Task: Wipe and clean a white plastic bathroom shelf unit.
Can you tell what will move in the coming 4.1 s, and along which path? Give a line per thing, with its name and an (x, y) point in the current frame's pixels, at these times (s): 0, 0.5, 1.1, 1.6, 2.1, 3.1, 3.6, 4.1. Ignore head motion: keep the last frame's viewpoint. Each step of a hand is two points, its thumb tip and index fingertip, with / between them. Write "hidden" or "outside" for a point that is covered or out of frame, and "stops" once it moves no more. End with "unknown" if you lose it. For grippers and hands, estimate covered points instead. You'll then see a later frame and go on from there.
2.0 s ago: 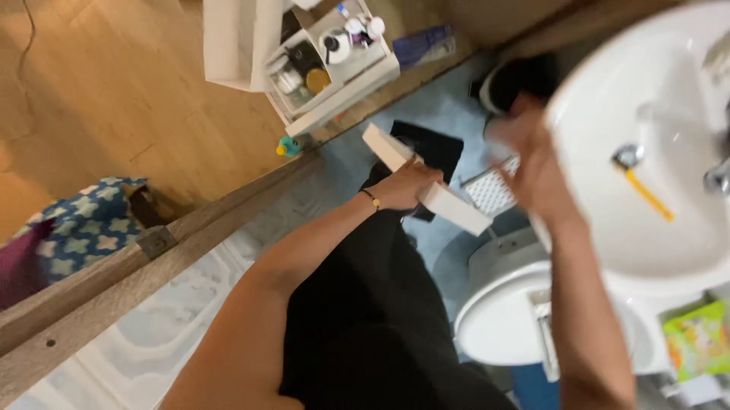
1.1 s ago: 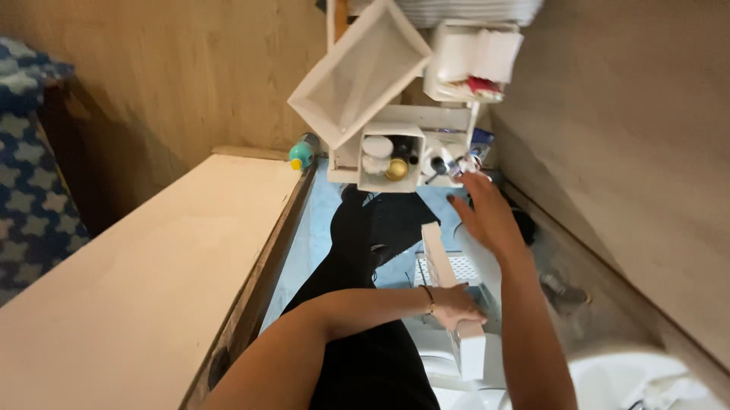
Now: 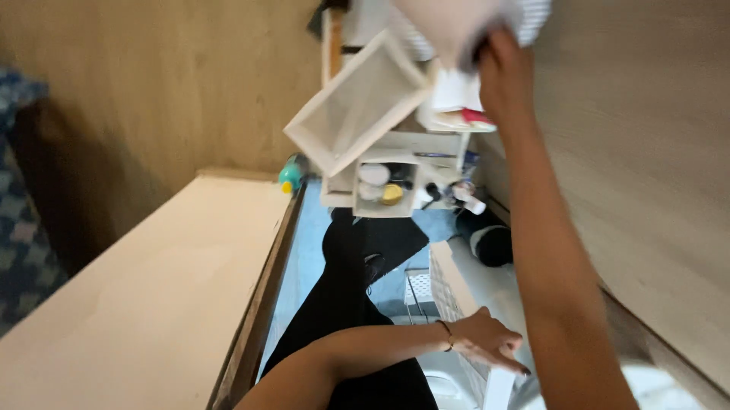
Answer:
large white perforated shelf tray: (465, 325) (478, 311) outside outside (460, 366) (437, 376) (435, 333) (455, 351)
paper towel roll: (454, 25) (651, 197) outside outside outside (311, 46) (264, 35) outside
white paper towel sheet: hidden hidden hidden outside (518, 338) (516, 383) (486, 321) (504, 326)
left hand: (523, 372)/(500, 352) (516, 304)/(519, 290) (548, 408)/(537, 370) outside (483, 331)/(476, 292) outside (504, 390)/(479, 388) (524, 396)/(500, 391)
right hand: (490, 46)/(484, 33) (637, 327)/(654, 296) outside outside outside (421, 10)/(431, 14) (349, 33)/(348, 20) (326, 129)/(317, 87)

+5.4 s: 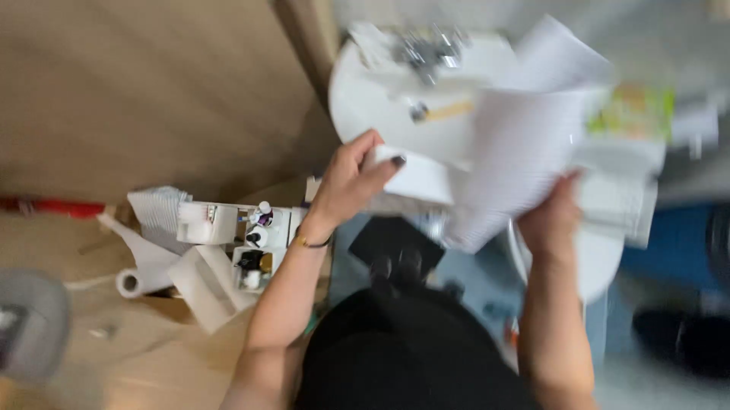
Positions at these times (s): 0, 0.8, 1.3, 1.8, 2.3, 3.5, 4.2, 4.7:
large white perforated shelf tray: (413, 186) (434, 180) (428, 221) (401, 252) (387, 222) (426, 226) stops
white paper towel sheet: (525, 142) (560, 160) (475, 141) (442, 219) (452, 226) (418, 263) (378, 210) (361, 299)
left hand: (398, 162)/(379, 164) (381, 130)/(384, 143) (411, 106)/(422, 116) (421, 169)/(428, 177) (380, 133)/(381, 138) (418, 118)/(426, 126) (412, 115)/(418, 125) (408, 120)/(416, 128)
right hand: (551, 171)/(520, 150) (573, 167)/(577, 159) (510, 151)/(503, 117) (435, 223)/(441, 195) (477, 235)/(476, 235) (424, 259)/(409, 233) (383, 218)/(372, 190) (381, 306)/(356, 290)

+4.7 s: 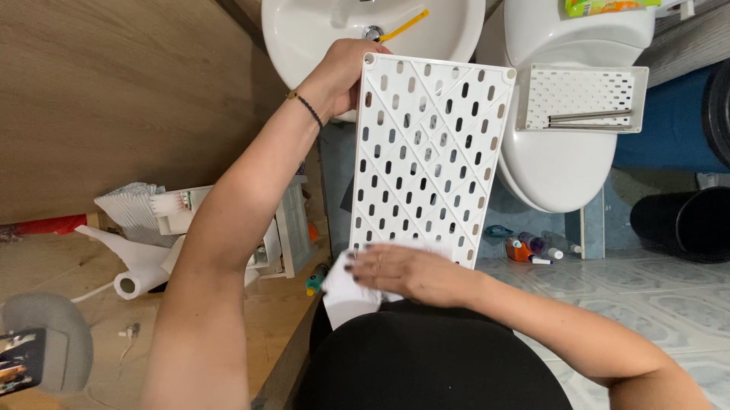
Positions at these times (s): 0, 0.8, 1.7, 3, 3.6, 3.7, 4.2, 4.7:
large white perforated shelf tray: (427, 177) (417, 185) (407, 194) (408, 190) (410, 191) (410, 194) (399, 186) (396, 188)
white paper towel sheet: (363, 282) (392, 219) (424, 181) (487, 80) (419, 95) (403, 116) (339, 239) (468, 82)
left hand: (380, 55)/(392, 62) (372, 62)/(382, 70) (357, 67)/(372, 73) (351, 58)/(370, 65) (356, 60)/(374, 67) (350, 61)/(368, 67) (333, 68)/(352, 73) (324, 71)/(342, 71)
right hand: (385, 285)/(356, 274) (407, 221)/(391, 198) (446, 192)/(430, 175) (477, 105)/(479, 62) (418, 142)/(429, 102) (416, 160)/(416, 121) (373, 263)/(352, 233) (462, 140)/(445, 101)

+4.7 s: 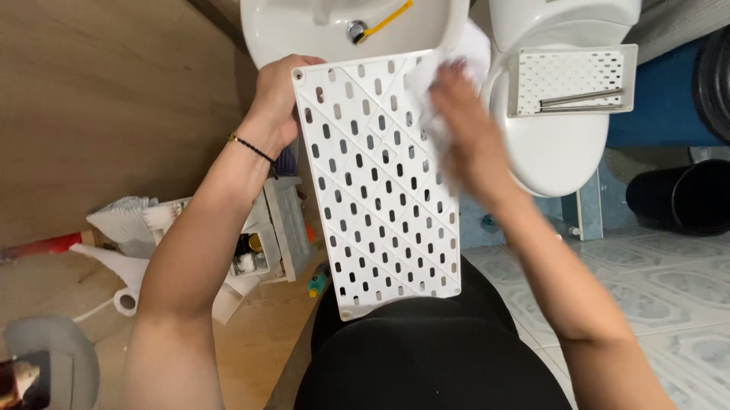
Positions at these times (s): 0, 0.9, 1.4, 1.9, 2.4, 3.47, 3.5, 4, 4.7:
large white perforated shelf tray: (384, 184) (396, 173) (390, 176) (390, 174) (400, 180) (340, 153) (340, 156) (357, 101) (404, 163)
white paper towel sheet: (451, 74) (389, 82) (332, 249) (472, 51) (423, 86) (416, 201) (418, 203) (467, 149) (490, 192)
left hand: (306, 69)/(324, 68) (320, 53)/(334, 62) (316, 61)/(335, 68) (313, 53)/(333, 56) (310, 57)/(324, 57) (234, 72)/(240, 64) (229, 65)/(236, 58) (313, 93)/(253, 32) (382, 286)/(304, 228)
right hand: (447, 133)/(429, 94) (396, 139)/(370, 104) (353, 271)/(329, 258) (455, 61)/(443, 45) (423, 60)/(418, 49) (427, 179)/(417, 163) (428, 178)/(419, 161) (463, 143)/(470, 108) (501, 141)/(504, 150)

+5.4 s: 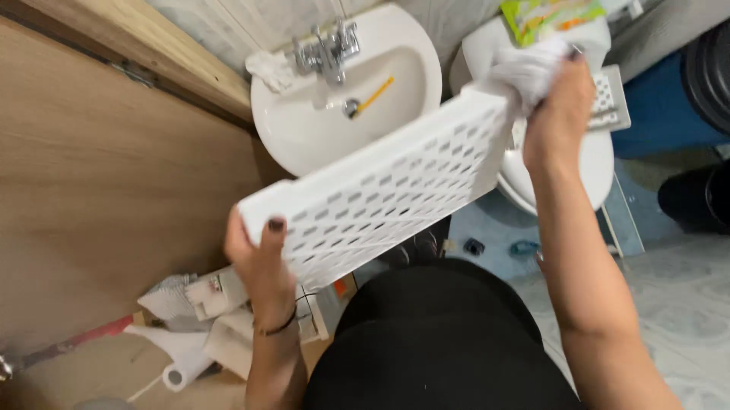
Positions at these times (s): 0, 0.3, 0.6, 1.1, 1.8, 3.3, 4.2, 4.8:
large white perforated shelf tray: (388, 188) (400, 227) (401, 235) (394, 233) (375, 214) (382, 135) (402, 132) (379, 173)
white paper towel sheet: (532, 71) (440, 119) (391, 213) (444, 139) (408, 260) (442, 31) (451, 62) (455, 78)
left hand: (272, 219)/(266, 213) (281, 211)/(303, 209) (291, 214)/(310, 215) (270, 223)/(297, 224) (248, 241)/(278, 229) (243, 174)/(275, 153) (332, 73)/(322, 40) (361, 52)/(365, 59)
right hand: (562, 58)/(548, 44) (457, 124)/(449, 106) (404, 244)/(382, 209) (462, 181)/(435, 156) (445, 257)/(416, 253) (444, 89)/(431, 57) (453, 150)/(443, 134) (469, 95)/(462, 79)

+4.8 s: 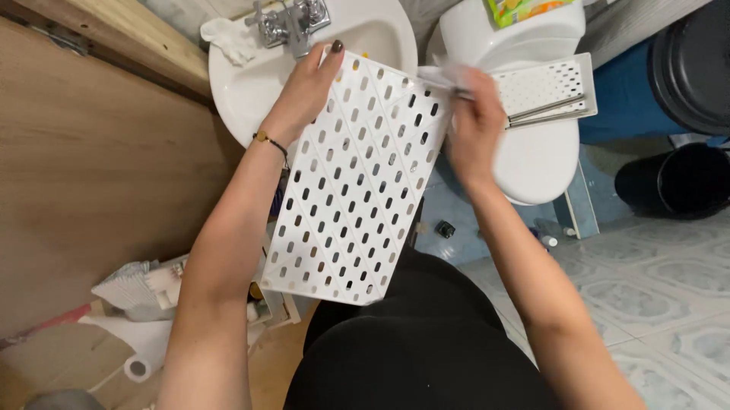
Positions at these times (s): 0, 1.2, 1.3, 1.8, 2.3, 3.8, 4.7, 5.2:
large white perforated shelf tray: (359, 180) (340, 179) (363, 184) (360, 188) (381, 201) (370, 200) (363, 200) (360, 195)
white paper towel sheet: (440, 82) (359, 151) (358, 144) (401, 126) (423, 89) (356, 212) (344, 156) (338, 218)
left hand: (339, 51)/(345, 57) (280, 102)/(291, 115) (264, 100)/(279, 107) (279, 103)/(297, 102) (315, 106)/(327, 108) (300, 124)/(313, 123) (295, 124)/(305, 123) (286, 125)/(297, 122)
right hand: (455, 101)/(448, 84) (395, 163)/(373, 123) (375, 159)/(353, 124) (418, 138)/(403, 112) (441, 100)/(426, 82) (355, 237)/(332, 222) (367, 189)/(344, 167) (369, 228)/(343, 212)

